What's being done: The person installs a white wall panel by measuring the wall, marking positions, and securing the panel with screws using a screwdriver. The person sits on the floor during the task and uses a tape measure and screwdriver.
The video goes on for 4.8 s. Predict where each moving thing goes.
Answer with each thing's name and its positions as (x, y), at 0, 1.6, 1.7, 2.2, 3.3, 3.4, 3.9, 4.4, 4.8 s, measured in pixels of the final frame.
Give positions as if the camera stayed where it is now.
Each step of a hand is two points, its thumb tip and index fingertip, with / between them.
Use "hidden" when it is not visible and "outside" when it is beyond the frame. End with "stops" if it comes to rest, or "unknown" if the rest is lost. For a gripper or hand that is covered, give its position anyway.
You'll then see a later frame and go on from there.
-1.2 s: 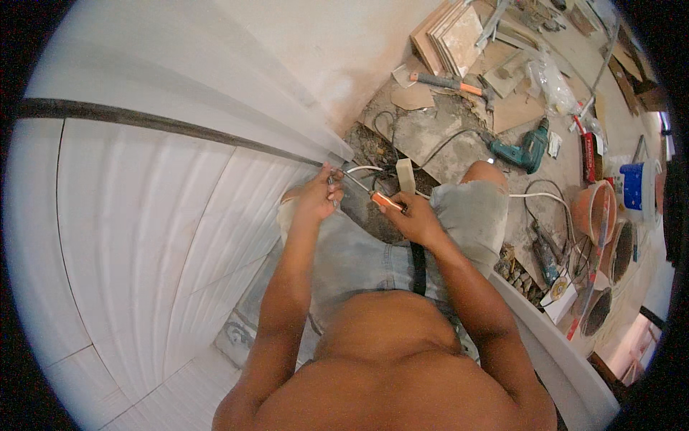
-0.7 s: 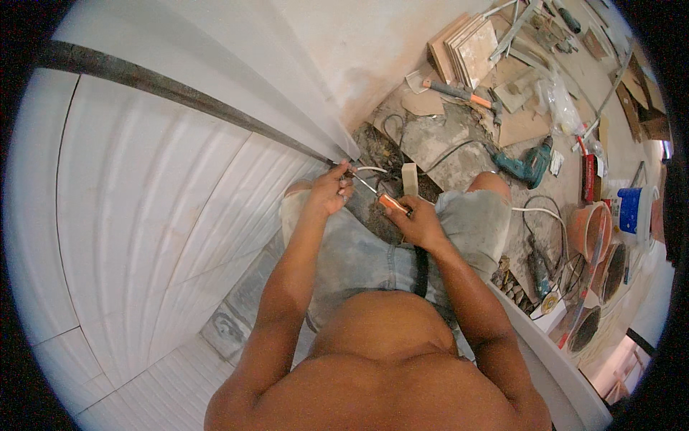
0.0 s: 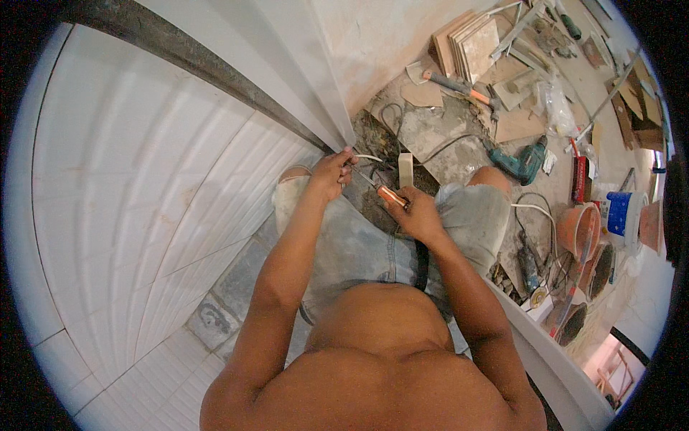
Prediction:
right hand: (389, 202)/(400, 200) (381, 204)/(395, 200) (382, 205)/(396, 199) (381, 199)/(393, 196) (383, 186)/(395, 184) (382, 192)/(393, 190) (381, 196)/(397, 193) (379, 190)/(393, 194) (381, 188)/(392, 194)

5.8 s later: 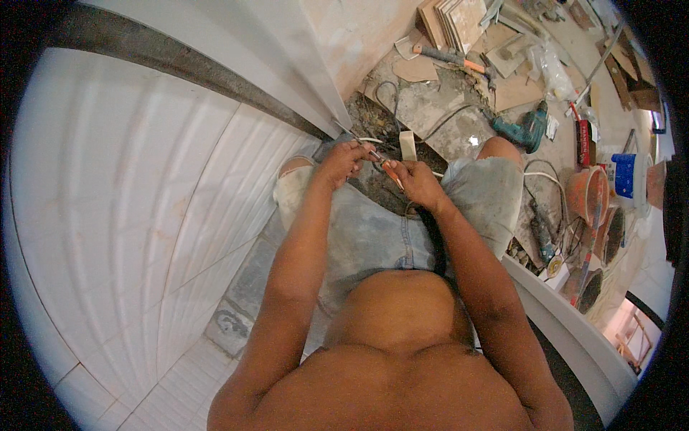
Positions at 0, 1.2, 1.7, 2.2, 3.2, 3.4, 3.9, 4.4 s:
right hand: (388, 164)/(397, 178) (392, 182)/(412, 173) (397, 177)/(412, 170) (420, 164)/(414, 177) (417, 170)/(408, 185) (425, 160)/(414, 169) (419, 162)/(409, 176) (413, 167)/(411, 174)

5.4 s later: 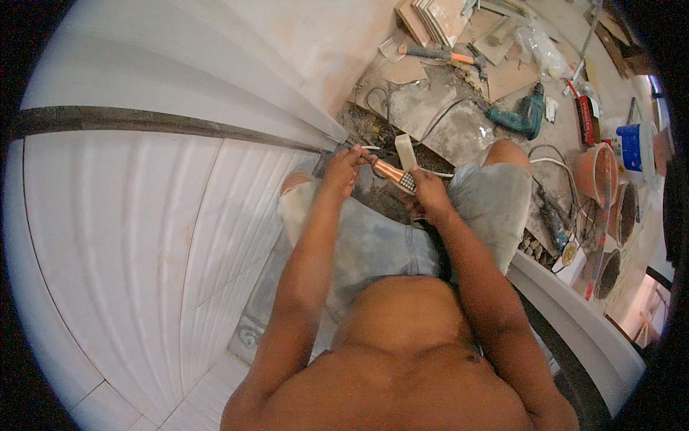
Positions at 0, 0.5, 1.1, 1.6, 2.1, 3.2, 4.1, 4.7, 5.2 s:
left hand: (357, 145)/(368, 154) (355, 142)/(364, 152) (358, 143)/(366, 150) (360, 144)/(370, 154) (334, 146)/(340, 154) (323, 146)/(316, 157) (323, 145)/(313, 155) (321, 147)/(313, 157) (318, 148)/(308, 158)
right hand: (411, 171)/(413, 174) (410, 168)/(401, 180) (406, 168)/(418, 163) (409, 167)/(405, 182) (403, 168)/(411, 173) (407, 165)/(410, 174) (406, 160)/(405, 176) (404, 161)/(413, 167) (400, 165)/(404, 172)

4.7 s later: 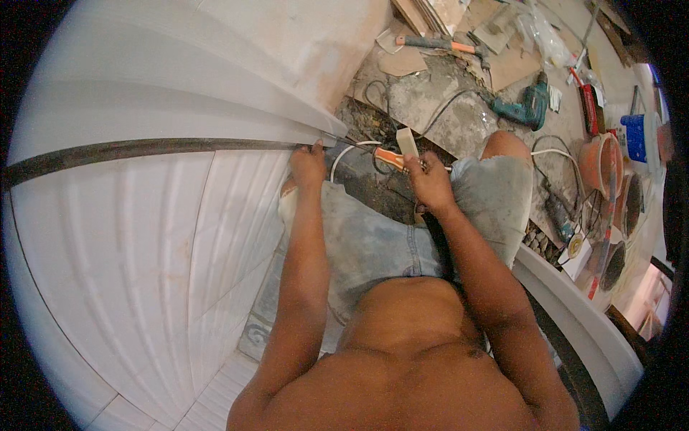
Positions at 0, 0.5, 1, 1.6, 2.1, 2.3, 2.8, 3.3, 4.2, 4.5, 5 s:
orange-handled screwdriver: (382, 154) (378, 158) (369, 155) (355, 151) (366, 153) (367, 155) (371, 157) (370, 161) (373, 160) stops
left hand: (321, 144)/(313, 154) (318, 145)/(308, 155) (296, 138)/(290, 147) (294, 137)/(285, 148) (298, 146)/(291, 144) (303, 145)/(299, 153) (314, 142)/(311, 154) (346, 155)/(355, 154) (349, 143)/(359, 148) (346, 142)/(359, 147) (343, 141)/(352, 146)
right hand: (406, 157)/(416, 162) (402, 160)/(406, 167) (383, 151)/(391, 158) (371, 151)/(375, 157) (382, 150)/(389, 151) (388, 156)/(400, 156) (396, 149)/(397, 159) (394, 155)/(389, 178) (398, 161)/(402, 166) (401, 156)/(406, 163) (405, 157)/(403, 170)

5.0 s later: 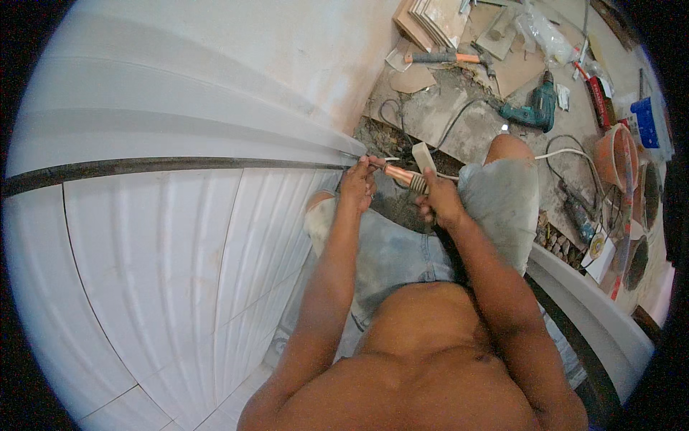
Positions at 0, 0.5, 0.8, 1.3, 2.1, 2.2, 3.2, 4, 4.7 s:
left hand: (364, 158)/(374, 162) (367, 158)/(376, 164) (365, 157)/(378, 163) (364, 158)/(375, 163) (366, 161)/(376, 166) (366, 162)/(376, 168) (286, 389)/(347, 346) (368, 158)/(381, 161) (366, 157)/(377, 161)
right hand: (424, 169)/(423, 182) (422, 174)/(419, 193) (422, 169)/(418, 181) (416, 175)/(415, 186) (415, 176)/(425, 174) (414, 179)/(425, 176) (409, 169)/(413, 184) (413, 176)/(417, 182) (416, 175)/(417, 183)

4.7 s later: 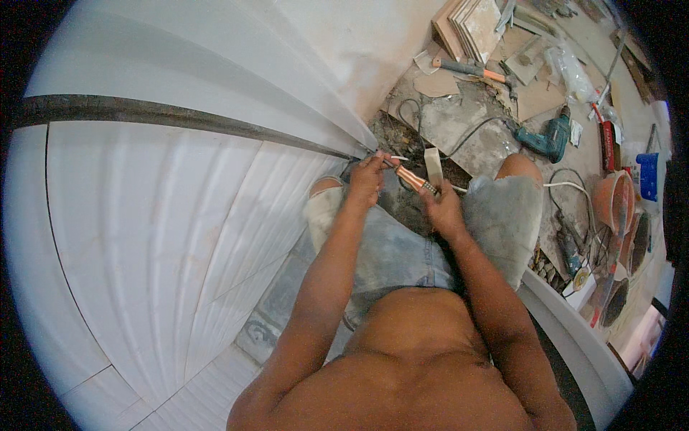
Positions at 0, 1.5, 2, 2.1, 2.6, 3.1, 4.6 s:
orange-handled screwdriver: (404, 172) (406, 170) (407, 170) (405, 174) (406, 171) (406, 173) (363, 235)
left hand: (379, 152)/(389, 157) (381, 150)/(388, 150) (383, 152)/(390, 150) (384, 152)/(391, 151) (379, 152)/(389, 154) (356, 175)/(362, 179) (346, 267)/(340, 256)
right hand: (427, 180)/(424, 187) (418, 182)/(427, 183) (422, 175)/(424, 189) (421, 175)/(419, 194) (429, 172)/(421, 184) (416, 184)/(424, 184) (352, 254)/(350, 246)

